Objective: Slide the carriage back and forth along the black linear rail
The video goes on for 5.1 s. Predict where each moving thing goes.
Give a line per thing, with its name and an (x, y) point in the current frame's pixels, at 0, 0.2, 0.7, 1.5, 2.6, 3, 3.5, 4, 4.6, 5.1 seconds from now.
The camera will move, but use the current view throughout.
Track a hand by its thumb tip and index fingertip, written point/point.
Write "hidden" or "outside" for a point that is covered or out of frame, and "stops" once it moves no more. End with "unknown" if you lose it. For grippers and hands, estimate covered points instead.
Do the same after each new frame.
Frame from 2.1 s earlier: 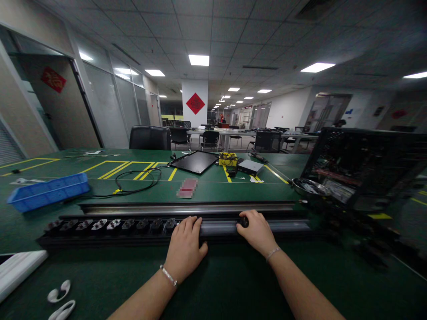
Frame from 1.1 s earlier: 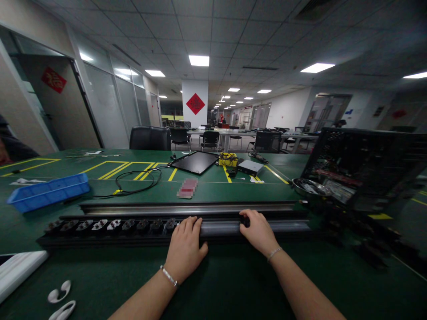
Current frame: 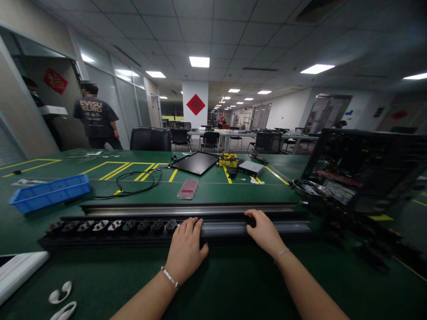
black plastic carriage module: (252, 221) (256, 222) (258, 221) (262, 222) (267, 222) (267, 222) (268, 221) (270, 221) (273, 221) (277, 220)
right hand: (251, 225)/(245, 216) (250, 225)/(253, 218) (254, 225)/(254, 217) (259, 226)/(254, 217) (260, 225)/(261, 219) (260, 224)/(261, 219) (261, 224)/(261, 219) (266, 224)/(261, 217) (268, 224)/(268, 218) (274, 224)/(269, 216)

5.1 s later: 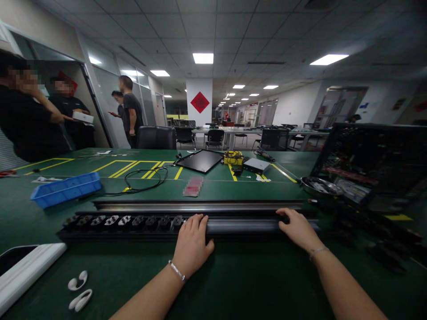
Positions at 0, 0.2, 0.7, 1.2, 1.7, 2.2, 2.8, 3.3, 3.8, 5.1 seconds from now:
black plastic carriage module: (284, 219) (285, 219) (287, 218) (290, 218) (294, 218) (295, 218) (295, 217) (297, 217) (301, 218) (304, 221)
right hand: (281, 222)/(276, 214) (281, 221)/(276, 213) (285, 222)/(278, 212) (285, 221)/(282, 212) (289, 221)/(286, 211) (290, 220)/(287, 210) (290, 221)/(287, 209) (291, 220)/(289, 210) (291, 220)/(292, 211) (293, 220)/(297, 216)

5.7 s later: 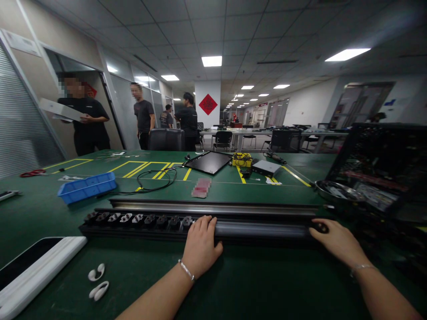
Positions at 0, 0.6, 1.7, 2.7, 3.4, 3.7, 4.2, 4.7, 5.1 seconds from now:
black plastic carriage module: (321, 228) (322, 228) (326, 228) (338, 228) (349, 229) (351, 230) (355, 232) (361, 233) (375, 236)
right hand: (310, 227)/(312, 222) (312, 225)/(313, 223) (314, 226)/(319, 222) (324, 225)/(330, 221) (334, 225)/(344, 226) (336, 225)/(347, 227) (340, 225)/(353, 230) (344, 229)/(357, 230) (361, 233)/(377, 232)

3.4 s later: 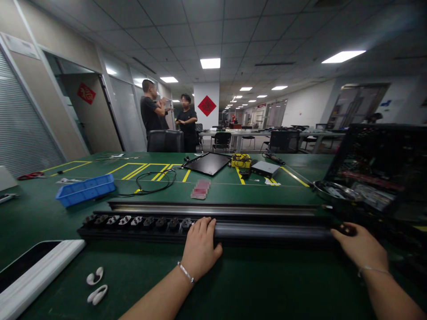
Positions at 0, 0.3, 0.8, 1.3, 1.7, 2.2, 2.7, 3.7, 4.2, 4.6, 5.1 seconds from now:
black plastic carriage module: (348, 229) (350, 230) (354, 232) (360, 233) (374, 236) (375, 235) hidden hidden hidden hidden hidden
left hand: (218, 242)/(216, 220) (218, 243)/(216, 220) (218, 243)/(216, 220) (218, 243)/(216, 220) (218, 243)/(216, 220) (218, 243)/(216, 220) (220, 238)/(219, 223) (189, 226)/(189, 218) stops
right hand: (333, 226)/(343, 227) (335, 225)/(345, 227) (338, 225)/(352, 230) (343, 230)/(356, 230) (360, 233)/(375, 232) (362, 232)/(378, 228) (281, 225)/(277, 213) (275, 227)/(267, 217) stops

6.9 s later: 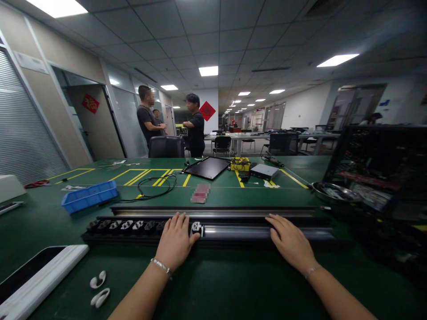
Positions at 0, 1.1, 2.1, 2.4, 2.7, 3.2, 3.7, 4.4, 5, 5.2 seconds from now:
black carriage module with glossy face: (196, 228) (204, 227) (214, 227) (214, 228) (215, 227) (220, 228) (225, 228) (229, 228) stops
left hand: (197, 232)/(191, 218) (206, 246)/(199, 221) (208, 250)/(211, 226) (210, 249)/(212, 226) (211, 249)/(212, 231) (212, 251)/(215, 230) (213, 251)/(219, 229) (215, 252)/(223, 229) (216, 251)/(222, 230) (215, 249)/(220, 226)
right hand: (273, 229)/(266, 219) (273, 229)/(266, 219) (273, 229)/(267, 219) (273, 229)/(266, 219) (273, 229)/(267, 219) (273, 229)/(267, 219) (272, 228)/(266, 219) (243, 236)/(240, 223) (227, 229)/(228, 222) (228, 230)/(229, 222)

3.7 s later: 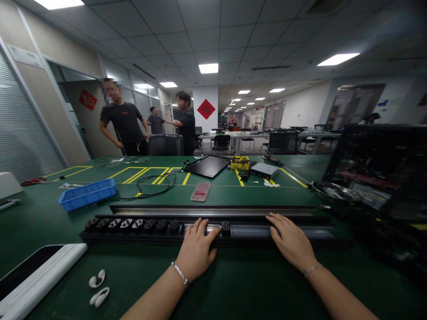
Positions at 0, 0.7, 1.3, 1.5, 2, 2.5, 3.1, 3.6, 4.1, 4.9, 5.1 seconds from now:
black carriage module with glossy face: (225, 227) (230, 226) (231, 227) (232, 227) (234, 228) (235, 228) (237, 228) (243, 227) stops
right hand: (273, 227)/(266, 217) (244, 235)/(241, 222) (227, 228)/(229, 221) (228, 229)/(229, 221) (230, 229)/(230, 222) (233, 228)/(232, 222) (234, 228)/(234, 222) (241, 227)/(241, 223) (241, 227)/(241, 223) (243, 228)/(245, 223) (244, 227)/(245, 223)

